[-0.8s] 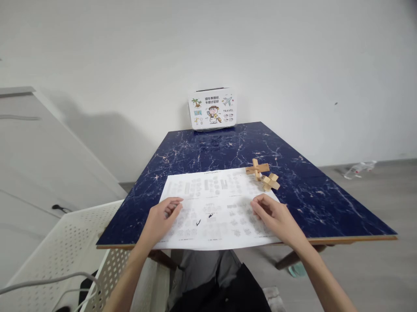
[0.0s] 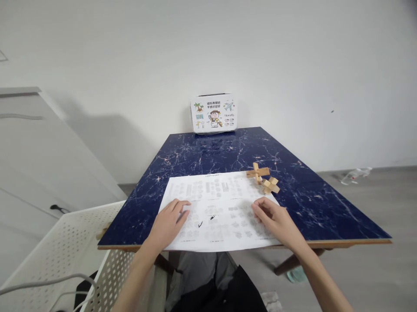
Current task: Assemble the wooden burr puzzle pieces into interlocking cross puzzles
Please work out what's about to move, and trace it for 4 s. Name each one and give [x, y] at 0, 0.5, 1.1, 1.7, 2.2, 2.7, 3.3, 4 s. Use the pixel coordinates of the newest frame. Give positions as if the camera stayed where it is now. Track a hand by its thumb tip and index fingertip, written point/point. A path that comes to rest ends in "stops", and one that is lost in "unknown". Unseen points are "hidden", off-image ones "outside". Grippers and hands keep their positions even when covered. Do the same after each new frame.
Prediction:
brown wooden slat with side notch: [259, 172] [259, 172] [260, 172] [235, 184] [217, 210] [215, 216] [213, 215] [232, 200]
brown wooden slat with slot: [256, 168] [256, 168] [255, 168] [232, 180] [215, 214] [214, 223] [214, 225] [207, 212]
left hand: [187, 211]/[190, 207] [188, 213]/[189, 209] [187, 213]/[188, 210] [186, 214]/[188, 211] [219, 237]/[211, 194] [220, 246]/[218, 201] [221, 248]/[216, 203] [213, 226]/[209, 198]
right hand: [253, 206]/[256, 214] [243, 194]/[244, 185] [241, 183]/[251, 166] [238, 184]/[239, 193] [228, 207]/[223, 211] [226, 212]/[222, 211] [224, 212]/[222, 210] [243, 202]/[245, 205]

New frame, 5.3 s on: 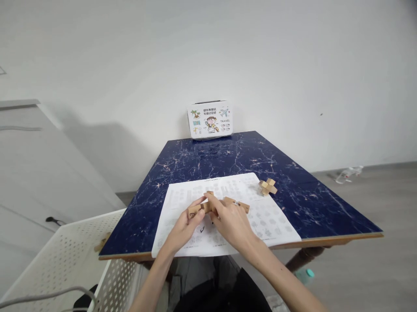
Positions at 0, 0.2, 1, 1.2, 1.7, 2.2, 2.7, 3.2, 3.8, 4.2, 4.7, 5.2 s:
brown wooden slat with side notch: [238, 205] [238, 205] [238, 205] [238, 205] [237, 206] hidden hidden hidden [169, 192] stops
brown wooden slat with slot: [209, 205] [210, 206] [241, 193] [240, 198] [240, 200] hidden hidden hidden [174, 186] stops
brown wooden slat with cross notch: [196, 211] [196, 210] [221, 215] [226, 212] [231, 214] hidden hidden hidden [164, 197] stops
pale chunky wooden burr puzzle: [268, 187] [268, 187] [268, 187] [268, 187] [268, 187] [268, 187] [268, 187] [267, 187] [243, 199] [228, 218] [225, 213] [221, 208]
left hand: [204, 210]/[207, 196] [207, 208]/[213, 200] [225, 211]/[221, 223] [228, 208]/[217, 223] [237, 207]/[226, 198] [244, 204]/[241, 191] [189, 189]/[187, 181] [178, 189]/[176, 181] [218, 216]/[214, 192] [232, 232]/[230, 207] [219, 206]/[230, 209] [233, 219]/[226, 202]
right hand: [216, 212]/[206, 195] [216, 212]/[205, 197] [247, 191]/[244, 192] [246, 197]/[243, 198] [250, 202]/[243, 201] [253, 200]/[250, 197] [253, 201]/[250, 201] [267, 189]/[271, 183] [251, 202]/[249, 201] [239, 221]/[232, 217] [236, 214]/[228, 210] [232, 209]/[227, 206]

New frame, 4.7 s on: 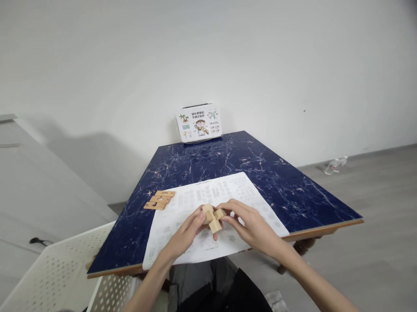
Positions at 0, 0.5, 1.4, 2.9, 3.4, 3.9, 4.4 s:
pale chunky wooden burr puzzle: [213, 218] [211, 212] [218, 203] [219, 216] [204, 217] [152, 219] [150, 220]
left hand: [206, 211]/[220, 212] [222, 223]/[216, 206] [197, 204]/[189, 198] [229, 233]/[229, 208] [216, 230]/[207, 209] [164, 217]/[148, 215] [161, 222]/[145, 211]
right hand: [224, 217]/[216, 214] [221, 213]/[216, 210] [226, 205]/[223, 203] [230, 210]/[226, 209] [231, 212]/[228, 210] [231, 213]/[228, 212] [231, 215]/[229, 214]

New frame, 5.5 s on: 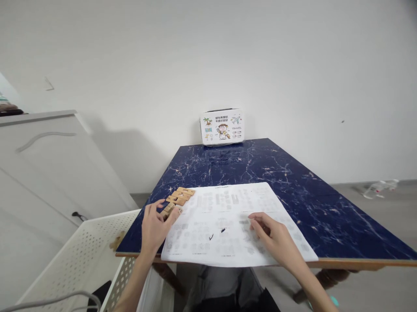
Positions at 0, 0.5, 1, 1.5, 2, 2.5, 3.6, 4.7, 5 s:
brown wooden slat with side notch: [180, 196] [180, 196] [184, 195] [207, 201] [222, 203] [220, 200] [222, 203] stops
brown wooden slat with slot: [186, 191] [186, 191] [188, 190] [209, 195] [224, 197] [221, 194] [229, 181] [223, 182] [223, 183]
brown wooden slat with cross notch: [175, 200] [175, 200] [181, 200] [204, 207] [222, 209] [221, 207] [217, 192] [216, 188] [216, 188]
left hand: [176, 209]/[165, 202] [178, 200]/[185, 191] [177, 205]/[185, 192] [200, 211]/[206, 196] [222, 216]/[223, 195] [222, 211]/[214, 199] [211, 193]/[214, 198] stops
right hand: [252, 222]/[249, 222] [253, 221]/[249, 223] [252, 222]/[250, 223] [251, 222]/[249, 224] [243, 210]/[241, 211] [228, 194]/[227, 193] [233, 182]/[231, 186] [225, 190]/[222, 182] [225, 191]/[222, 183]

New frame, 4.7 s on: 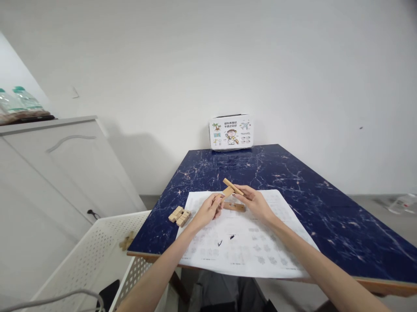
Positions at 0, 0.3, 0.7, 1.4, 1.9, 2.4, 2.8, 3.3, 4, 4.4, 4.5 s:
brown wooden slat with slot: [233, 186] [232, 187] [231, 187] [228, 188] [229, 189] [230, 188] [226, 192] stops
left hand: [223, 197]/[225, 201] [223, 197]/[225, 200] [220, 195]/[224, 197] [221, 196]/[224, 197] [221, 196]/[225, 198] [222, 194]/[225, 197] [226, 196]/[227, 200] [231, 199]/[231, 200] stops

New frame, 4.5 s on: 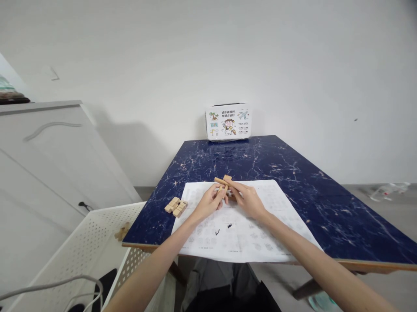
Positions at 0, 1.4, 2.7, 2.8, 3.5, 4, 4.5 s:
brown wooden slat with side notch: [231, 197] [225, 197] [236, 181] [234, 183] [228, 192] [225, 189] [221, 194]
brown wooden slat with slot: [223, 182] [215, 179] [224, 193] [224, 194] [220, 199] [217, 199] [216, 201]
brown wooden slat with cross notch: [225, 181] [218, 175] [228, 202] [228, 202] [225, 208] stops
left hand: [227, 190]/[227, 190] [215, 181]/[215, 185] [222, 186]/[223, 194] [223, 187]/[223, 195] [226, 190]/[226, 196] [221, 189]/[222, 194] [222, 191]/[219, 195]
right hand: [233, 189]/[223, 180] [230, 187]/[234, 189] [237, 179]/[233, 179] [236, 180]/[232, 181] [231, 188]/[227, 192] [232, 185]/[228, 189] [228, 191]/[227, 193]

